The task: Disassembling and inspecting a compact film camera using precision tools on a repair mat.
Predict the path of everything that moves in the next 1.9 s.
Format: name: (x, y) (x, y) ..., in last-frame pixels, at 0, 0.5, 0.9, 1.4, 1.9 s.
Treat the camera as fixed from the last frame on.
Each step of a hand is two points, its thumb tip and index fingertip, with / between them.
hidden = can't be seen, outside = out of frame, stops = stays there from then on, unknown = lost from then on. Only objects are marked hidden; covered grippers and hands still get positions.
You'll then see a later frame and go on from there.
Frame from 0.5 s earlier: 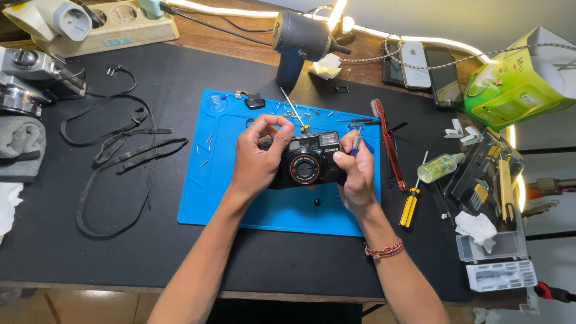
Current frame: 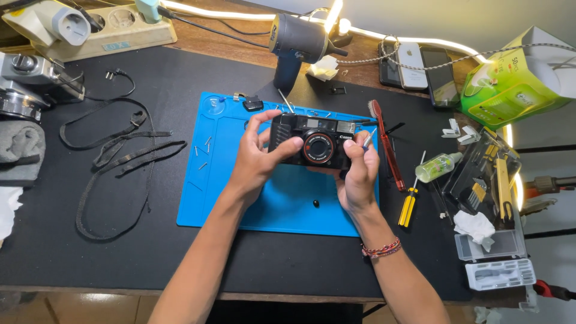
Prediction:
left hand: (304, 142)/(283, 113) (317, 153)/(300, 126) (322, 174)/(292, 113) (315, 170)/(289, 116) (312, 159)/(290, 118)
right hand: (347, 138)/(355, 145) (341, 147)/(357, 146) (345, 148)/(360, 146) (327, 165)/(350, 146) (354, 150)/(359, 146)

